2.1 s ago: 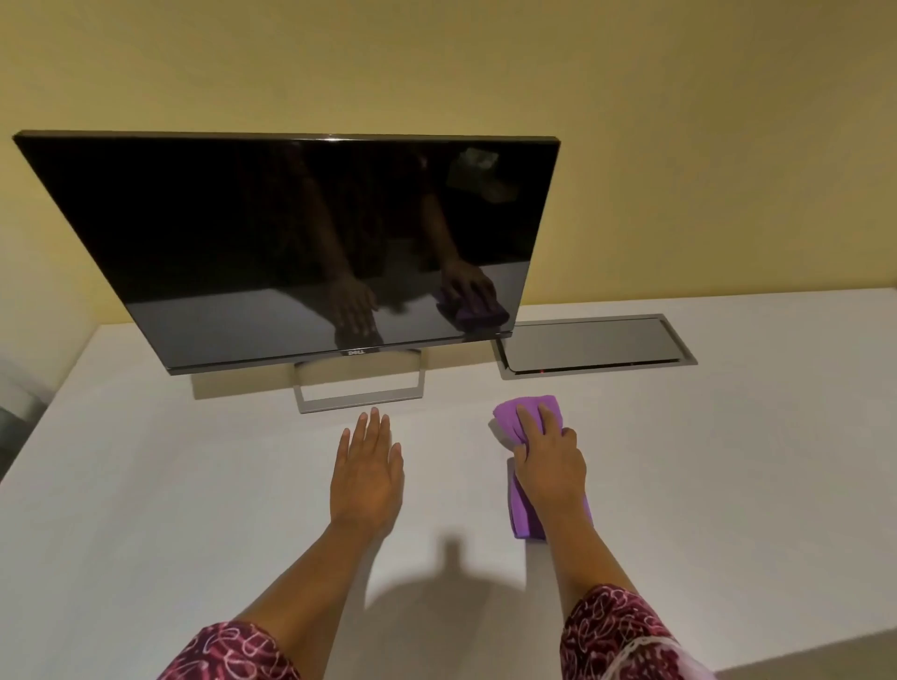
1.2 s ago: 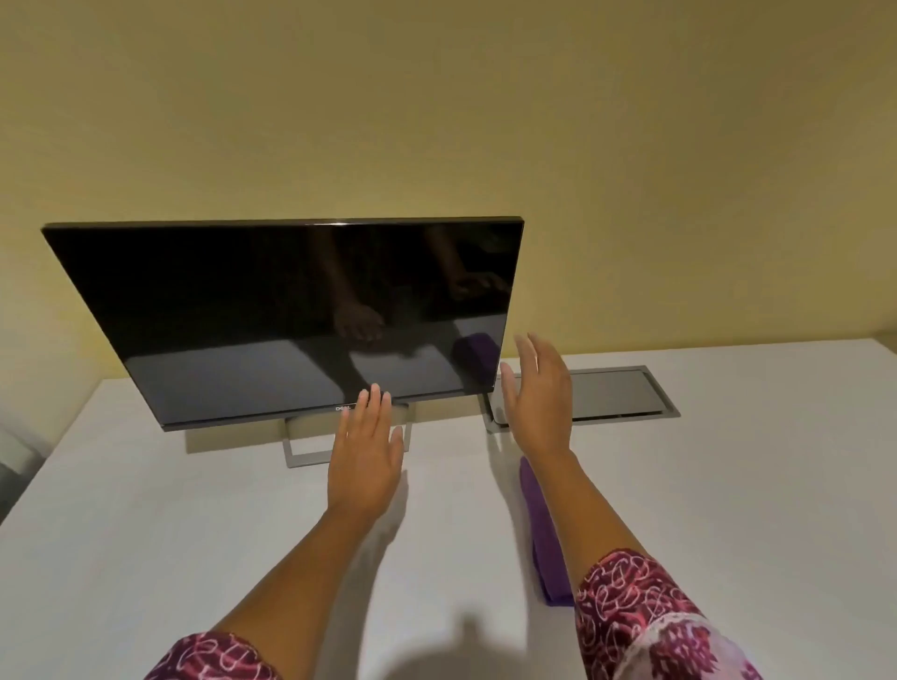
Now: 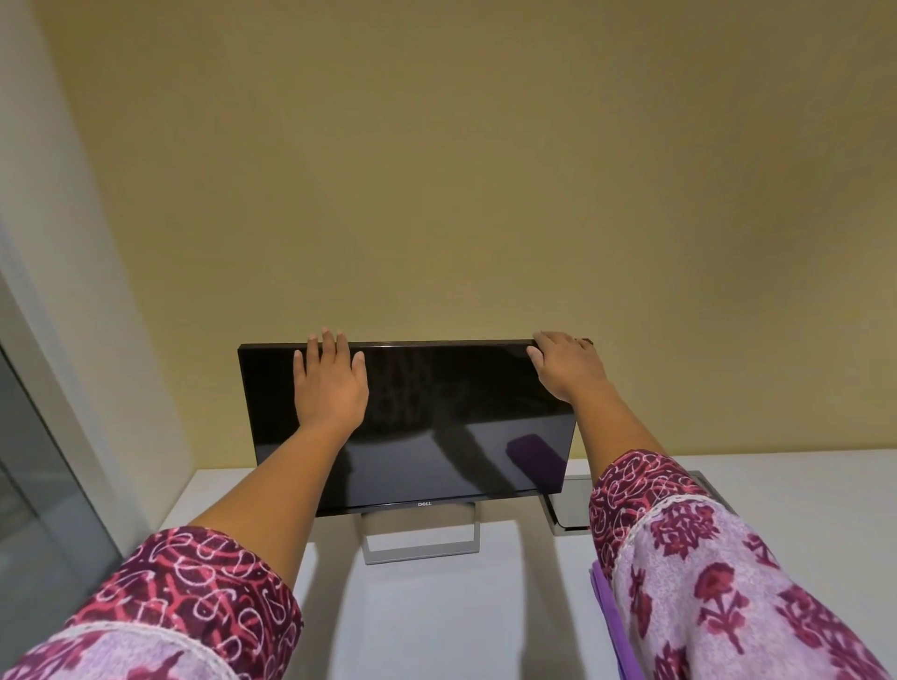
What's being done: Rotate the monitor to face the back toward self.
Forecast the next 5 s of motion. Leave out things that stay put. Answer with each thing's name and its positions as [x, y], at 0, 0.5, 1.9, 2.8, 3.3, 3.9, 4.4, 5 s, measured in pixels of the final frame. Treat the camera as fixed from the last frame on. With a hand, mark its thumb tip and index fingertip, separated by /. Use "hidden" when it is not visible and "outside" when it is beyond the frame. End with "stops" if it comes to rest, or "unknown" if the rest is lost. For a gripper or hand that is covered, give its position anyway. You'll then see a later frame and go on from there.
black Dell monitor: [415, 425] [417, 425] [444, 445] [462, 475] [463, 484] [463, 496] [459, 493] [468, 496]
left hand: [355, 352]/[335, 330] [357, 364]/[328, 336] [447, 369]/[420, 345] [453, 364]/[421, 345] [439, 363]/[401, 344] [439, 370]/[408, 349] [449, 372]/[421, 354] [461, 381]/[432, 360]
right hand: [534, 346]/[537, 342] [540, 337]/[538, 344] [569, 379]/[569, 386] [540, 414]/[519, 398] [525, 442]/[508, 402] [504, 447]/[491, 419] [499, 387]/[487, 371] [450, 348]/[438, 334]

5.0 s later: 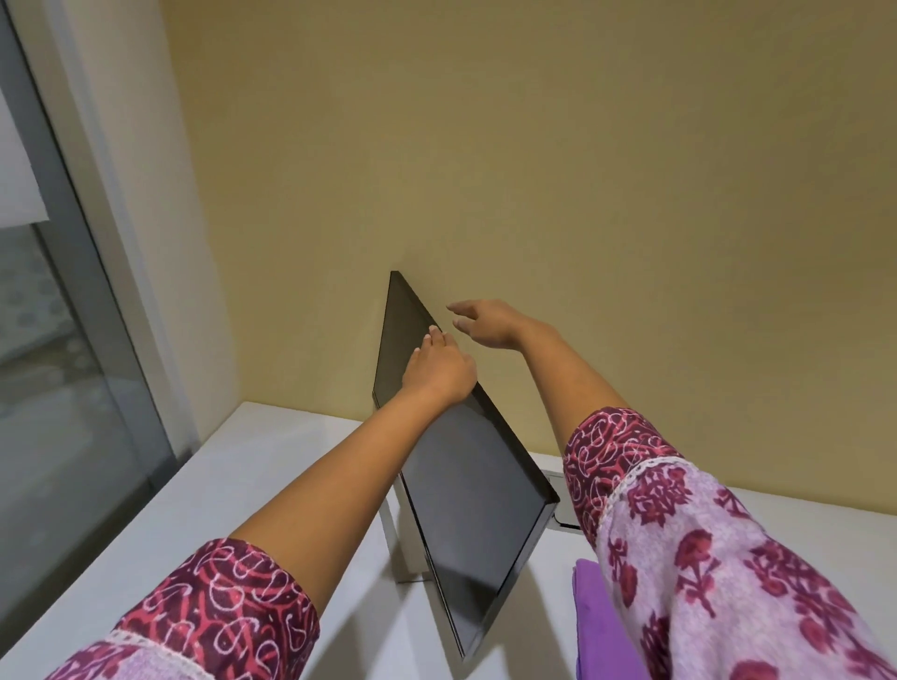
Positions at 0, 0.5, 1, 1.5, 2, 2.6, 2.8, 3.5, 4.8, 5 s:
black Dell monitor: [451, 460] [452, 464] [441, 472] [445, 476] [448, 481] [448, 480] [446, 471] [436, 447] [432, 418] [429, 416]
left hand: [459, 353]/[439, 330] [475, 380]/[441, 347] [472, 390]/[444, 364] [478, 396]/[450, 359] [475, 421]/[451, 370] [482, 419]/[473, 387] [482, 420]/[481, 404] [394, 409]/[406, 384] [312, 341]/[318, 328] [310, 341]/[318, 327]
right hand: [457, 322]/[451, 308] [423, 325]/[423, 309] [429, 330]/[434, 342] [437, 332]/[442, 334] [438, 335]/[441, 327] [471, 345]/[475, 334] [489, 357]/[496, 338] [482, 346]/[514, 331] [489, 344]/[484, 340] [484, 347]/[481, 343]

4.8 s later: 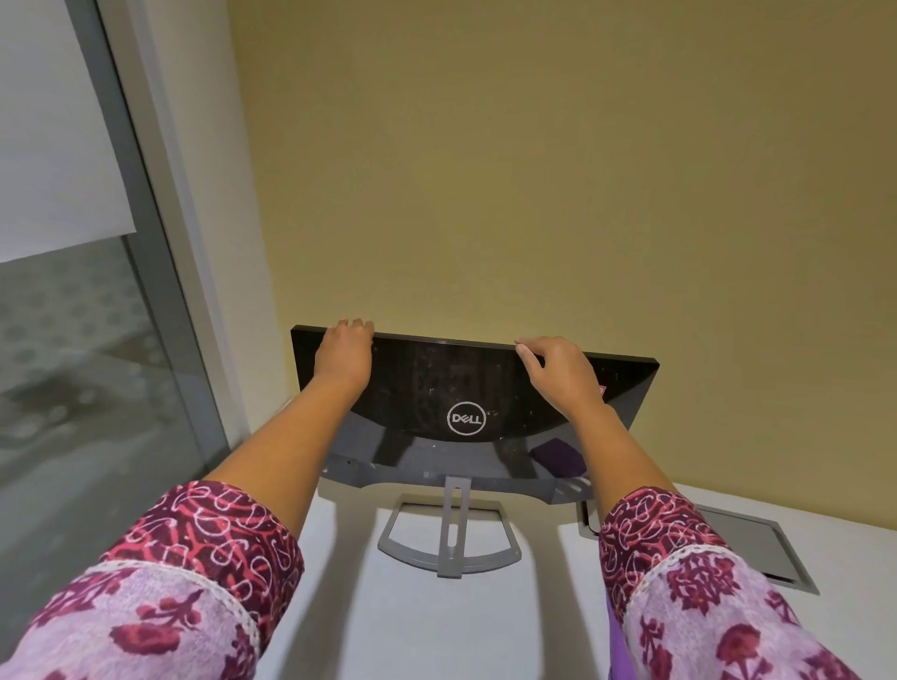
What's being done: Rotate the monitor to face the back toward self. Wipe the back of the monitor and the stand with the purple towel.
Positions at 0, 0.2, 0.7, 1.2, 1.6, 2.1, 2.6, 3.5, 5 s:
purple towel: [618, 648] [618, 648] [618, 648] [618, 648] [618, 648] [618, 648] [618, 648] [662, 667] [524, 341]
left hand: [354, 340]/[360, 328] [353, 340]/[361, 328] [371, 340]/[375, 331] [394, 336]/[399, 317] [394, 340]/[396, 321] [485, 374]/[470, 336] [611, 513]/[604, 471] [638, 637]/[635, 652] [396, 323]/[405, 316]
right hand: [521, 347]/[517, 344] [517, 350]/[515, 346] [539, 361]/[543, 352] [539, 361]/[542, 358] [541, 360]/[544, 353] [633, 405]/[656, 374] [686, 566]/[706, 548] [653, 635]/[662, 632] [512, 345]/[549, 309]

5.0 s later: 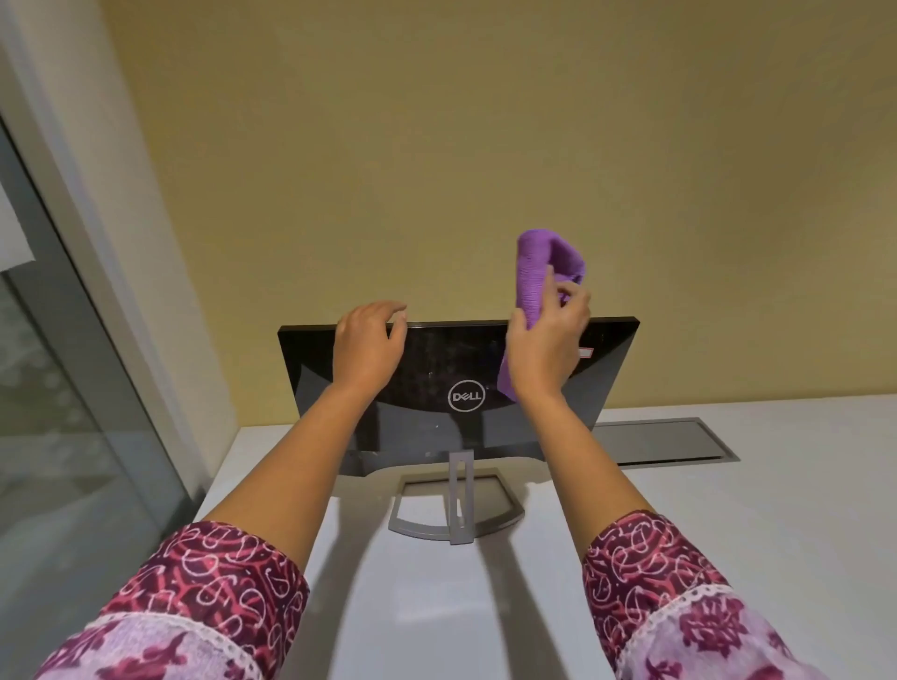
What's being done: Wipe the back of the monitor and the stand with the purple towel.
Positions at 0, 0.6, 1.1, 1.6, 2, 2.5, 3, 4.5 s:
purple towel: [542, 301] [559, 350] [546, 352] [529, 350] [458, 350] [419, 354] [372, 351] [373, 344]
left hand: [400, 311]/[402, 303] [396, 322]/[399, 329] [393, 325]/[396, 323] [325, 326]/[329, 322] [303, 324]/[310, 315] [266, 320]/[294, 312] [246, 321]/[293, 316] [240, 317]/[296, 316]
right hand: [523, 309]/[550, 269] [528, 358]/[505, 314] [510, 357]/[494, 322] [497, 357]/[479, 318] [430, 356]/[406, 318] [375, 353]/[364, 323] [354, 379]/[306, 314] [375, 361]/[323, 320]

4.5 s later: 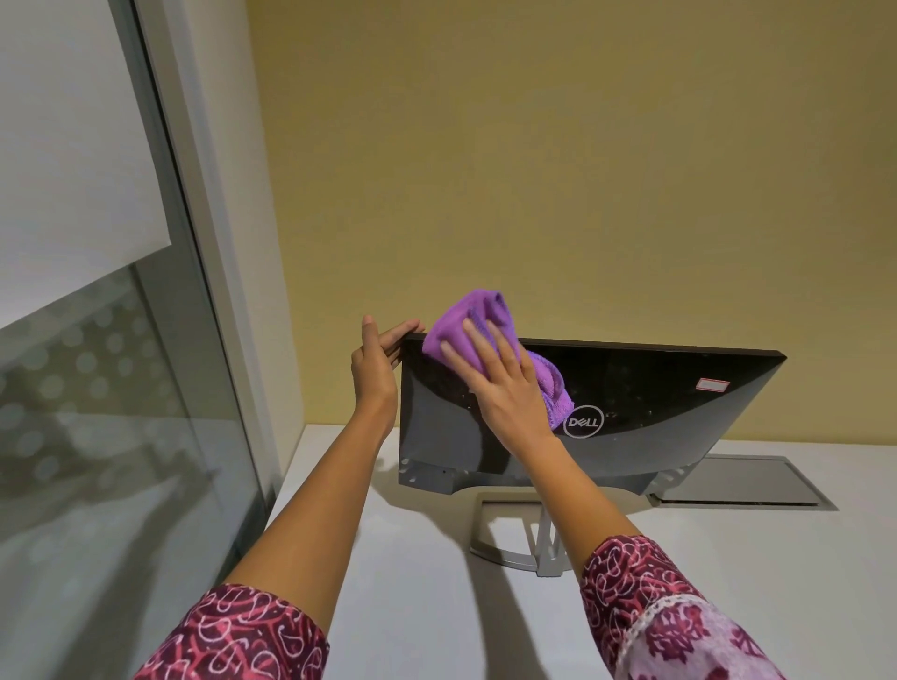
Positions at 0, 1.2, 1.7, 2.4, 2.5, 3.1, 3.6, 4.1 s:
black Dell monitor: [576, 419] [578, 421] [578, 421] [579, 419] [581, 420] [585, 420] [600, 420] [604, 421]
purple towel: [495, 359] [482, 383] [495, 403] [568, 362] [604, 370] [589, 366] [663, 379] [657, 356]
left hand: [366, 320]/[417, 323] [366, 320]/[417, 324] [365, 321]/[418, 324] [368, 319]/[423, 322] [370, 319]/[423, 321] [386, 329]/[413, 321] [536, 319]/[543, 331] [543, 325]/[553, 335]
right hand: [492, 377]/[453, 330] [484, 398]/[429, 371] [505, 435]/[443, 407] [546, 373]/[533, 325] [572, 370]/[569, 327] [548, 377]/[546, 328] [621, 403]/[636, 343] [629, 385]/[626, 329]

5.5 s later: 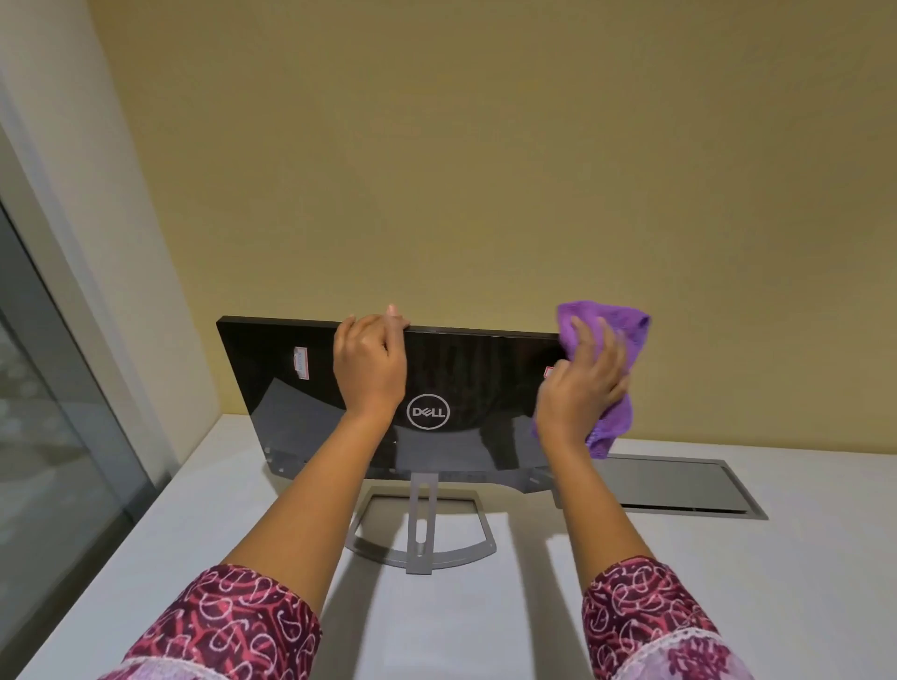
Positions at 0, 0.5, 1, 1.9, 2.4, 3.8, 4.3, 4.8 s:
purple towel: [601, 367] [606, 382] [614, 409] [563, 368] [608, 387] [546, 361] [595, 439] [571, 398]
left hand: [384, 308]/[403, 325] [431, 314]/[447, 328] [433, 316]/[446, 328] [431, 321]/[446, 328] stops
right hand: [569, 367]/[576, 323] [554, 394]/[583, 337] [563, 413]/[600, 365] [532, 385]/[529, 328] [571, 387]/[610, 347] [512, 358]/[494, 320] [616, 402]/[633, 379] [527, 415]/[559, 363]

